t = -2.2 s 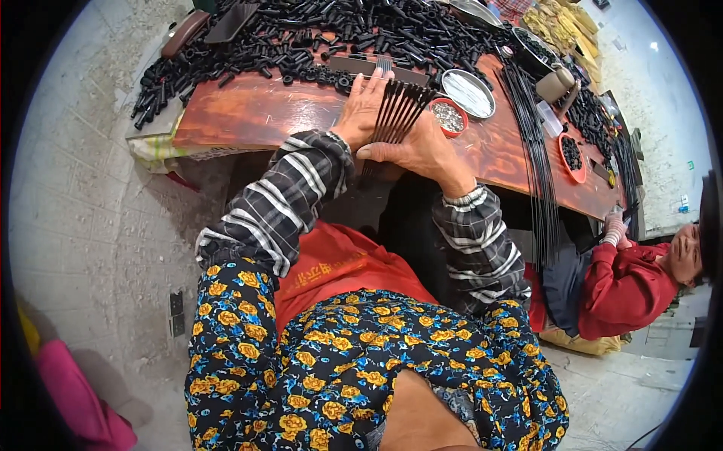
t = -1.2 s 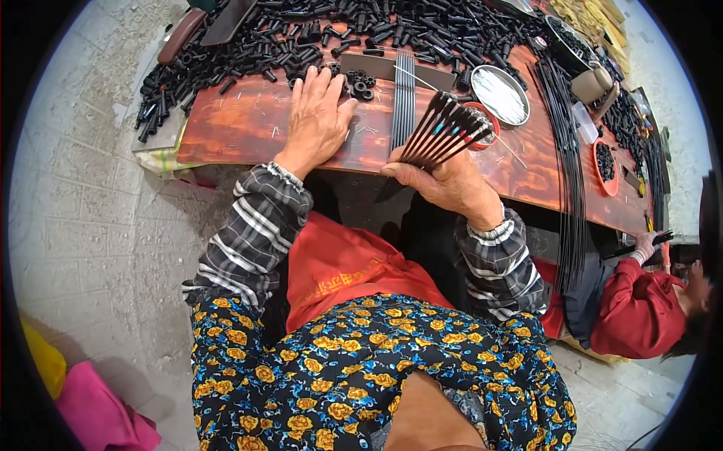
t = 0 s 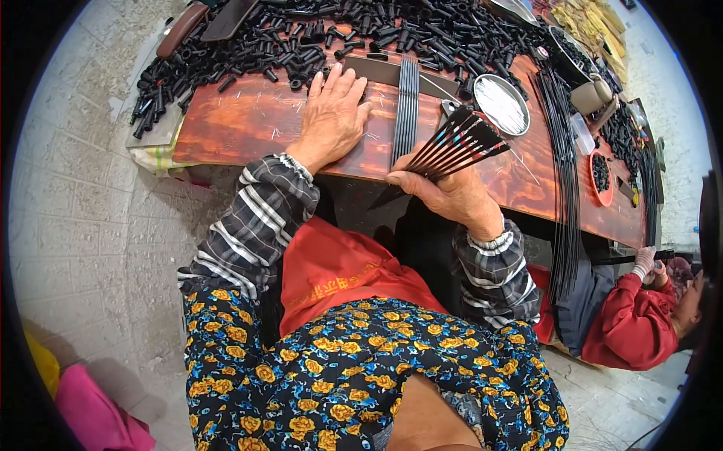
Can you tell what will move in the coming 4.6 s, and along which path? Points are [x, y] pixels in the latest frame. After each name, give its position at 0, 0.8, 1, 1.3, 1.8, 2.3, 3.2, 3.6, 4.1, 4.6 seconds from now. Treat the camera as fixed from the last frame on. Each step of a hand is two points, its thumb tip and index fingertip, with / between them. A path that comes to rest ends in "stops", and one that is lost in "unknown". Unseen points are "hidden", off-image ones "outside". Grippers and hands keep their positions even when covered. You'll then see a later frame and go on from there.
left hand: [366, 105]/[361, 78] [348, 88]/[349, 71] [367, 94]/[367, 74] [361, 100]/[362, 84] [280, 84]/[281, 74] [300, 94]/[302, 87] [347, 90]/[339, 63] [357, 101]/[354, 75] [369, 103]/[360, 70] [367, 109]/[368, 88]

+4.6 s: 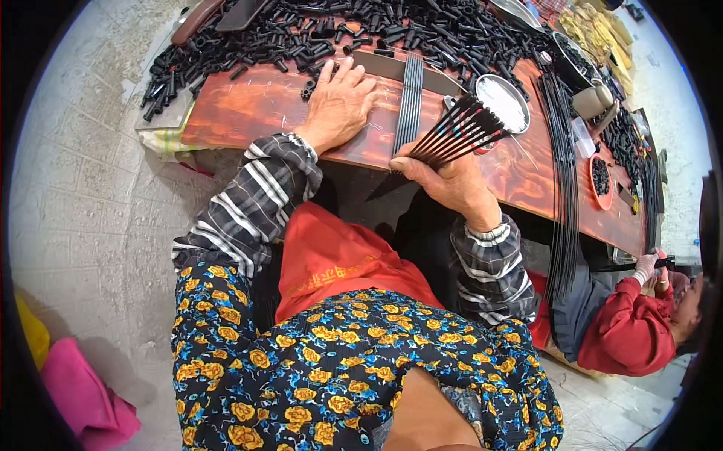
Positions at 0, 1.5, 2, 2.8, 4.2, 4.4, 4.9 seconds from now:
bundle of black umbrella ribs: [433, 148] [429, 149] [429, 150] [428, 153] [453, 104] [449, 143] [404, 193]
left hand: [372, 103]/[375, 84] [336, 92]/[337, 83] [323, 80]/[327, 67] [359, 126]/[356, 86] outside [543, 14]/[558, 36] [426, 57]/[453, 94]

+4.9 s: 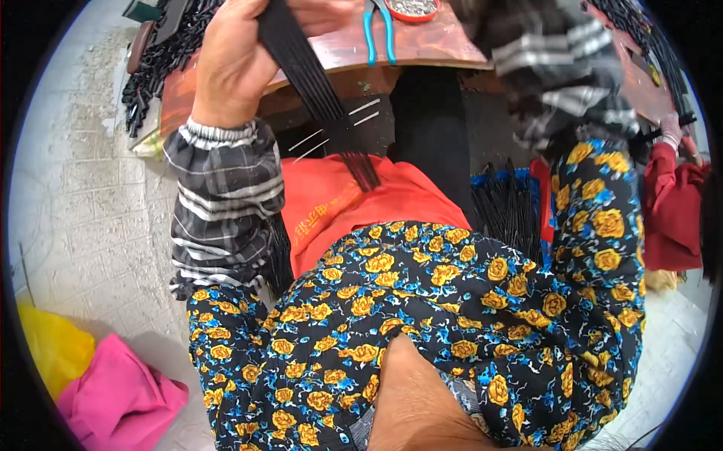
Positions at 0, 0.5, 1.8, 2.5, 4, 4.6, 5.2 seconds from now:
bundle of black umbrella ribs: [307, 79] [257, 42] [345, 52] [302, 78] [347, 180] [343, 180] [342, 176]
left hand: outside [169, 66]/[187, 51] [116, 151]/[146, 96] outside [293, 84]/[300, 79] [269, 78]/[280, 74] [279, 80]/[303, 75]

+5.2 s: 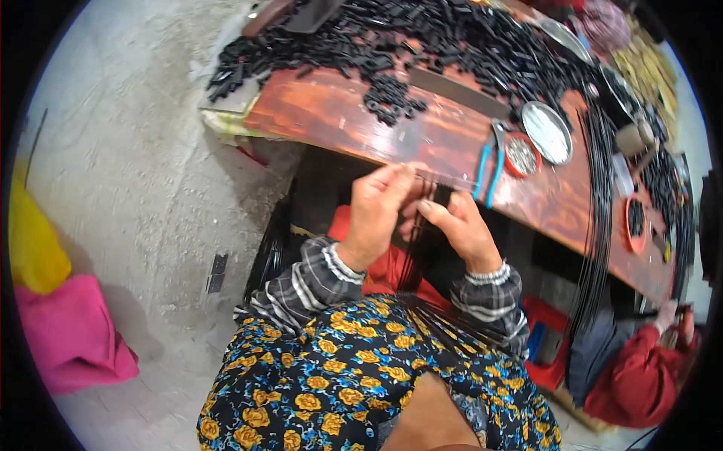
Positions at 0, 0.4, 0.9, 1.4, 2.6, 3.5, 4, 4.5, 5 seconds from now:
black plastic flanged top cap: hidden hidden hidden hidden [335, 92] [382, 142] [381, 138] [375, 135] [377, 146]
left hand: [406, 168]/[421, 172] [416, 166]/[429, 172] [227, 76]/[224, 72] [244, 65]/[238, 66] [341, 110]/[338, 103] [407, 146]/[412, 140] [410, 143]/[422, 132] [400, 136]/[413, 123] [408, 154]/[419, 135]
right hand: [421, 204]/[409, 201] [425, 200]/[413, 209] [425, 202]/[415, 213] [429, 200]/[419, 211] [417, 207]/[404, 219] [418, 204]/[403, 198] [420, 204]/[408, 216] stops

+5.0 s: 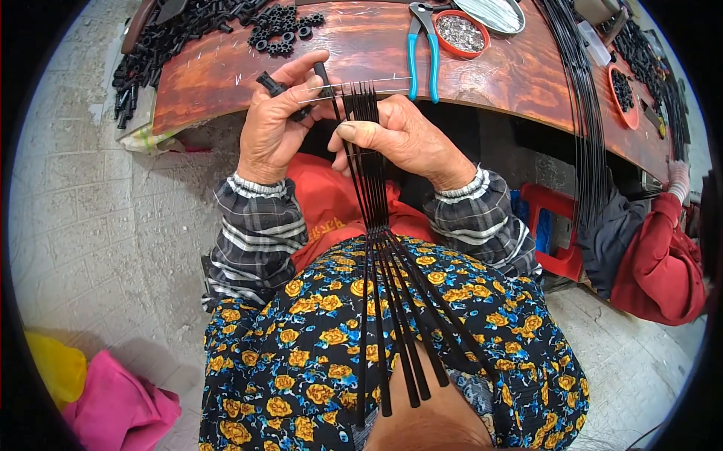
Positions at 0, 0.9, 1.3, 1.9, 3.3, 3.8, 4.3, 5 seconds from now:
black plastic umbrella runner: [323, 79] [327, 76] [325, 74] [326, 71] [322, 82] [331, 80] [328, 85] [342, 84]
black plastic flanged top cap: [275, 88] [275, 93] [278, 96] [279, 100] [281, 111] [279, 112] [282, 117] [287, 118]
left hand: [312, 81]/[322, 55] [313, 89]/[319, 58] [320, 88]/[321, 70] [322, 81]/[317, 71] [309, 95]/[318, 82] [311, 95]/[322, 76] [309, 98]/[315, 67] [329, 113]/[319, 62]
right hand: [341, 131]/[336, 148] [342, 127]/[334, 136] [334, 120]/[328, 134] [342, 109]/[355, 127] [346, 116]/[348, 130] [356, 115]/[358, 129] [352, 120]/[349, 128] [355, 115]/[339, 90]

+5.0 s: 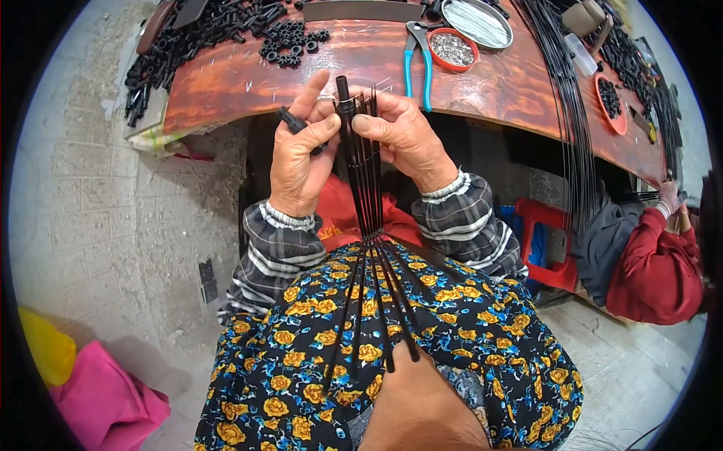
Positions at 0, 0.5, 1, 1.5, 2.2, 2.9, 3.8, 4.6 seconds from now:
black plastic umbrella runner: [343, 92] [355, 88] [351, 91] [357, 98] hidden hidden hidden hidden
black plastic flanged top cap: [293, 122] [275, 118] [332, 51] [345, 55] [352, 60] [355, 59] [357, 65] [358, 66]
left hand: [331, 118]/[323, 73] [288, 102]/[296, 86] [327, 37]/[344, 27] [344, 49]/[359, 42] [354, 56]/[367, 44] [352, 56]/[364, 47] [358, 65]/[374, 51] [359, 99]/[375, 51]
right hand: [355, 120]/[340, 99] [362, 112]/[347, 106] [361, 112]/[343, 110] [365, 114]/[354, 116] [367, 111]/[355, 109] [371, 109]/[356, 111] [375, 110]/[361, 114] [372, 106]/[356, 109]

